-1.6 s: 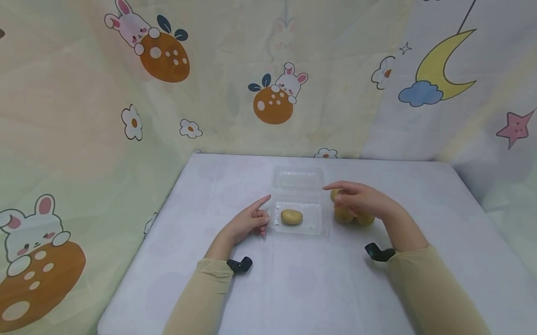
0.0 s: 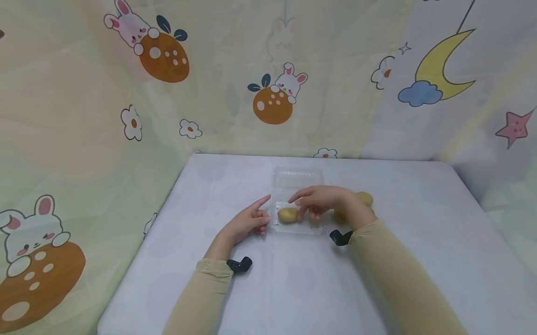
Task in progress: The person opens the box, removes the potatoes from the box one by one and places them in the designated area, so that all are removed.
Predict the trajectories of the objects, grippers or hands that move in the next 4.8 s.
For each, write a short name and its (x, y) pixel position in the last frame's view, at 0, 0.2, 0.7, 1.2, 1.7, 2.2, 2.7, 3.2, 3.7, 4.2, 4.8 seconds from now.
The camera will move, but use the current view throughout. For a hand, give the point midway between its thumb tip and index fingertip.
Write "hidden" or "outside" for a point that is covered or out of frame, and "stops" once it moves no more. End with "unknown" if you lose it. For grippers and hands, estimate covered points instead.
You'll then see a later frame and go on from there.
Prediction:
right hand: (296, 206) (295, 206) (291, 207) (287, 208) (287, 209) (288, 209) (288, 209) (286, 211) (286, 213) (285, 213) (291, 206)

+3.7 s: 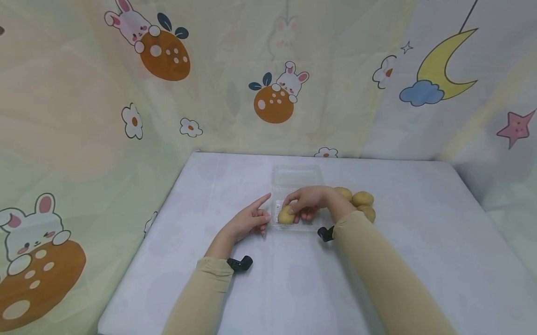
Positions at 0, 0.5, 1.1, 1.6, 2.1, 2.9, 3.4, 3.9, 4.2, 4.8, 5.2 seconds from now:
oval yellow potato: (286, 214) (286, 215) (291, 208) (303, 203) (328, 199) (373, 201) (384, 205) (385, 208) stops
right hand: (287, 212) (286, 212) (292, 205) (306, 201) (331, 197) (380, 199) (393, 203) (393, 206) (391, 206) stops

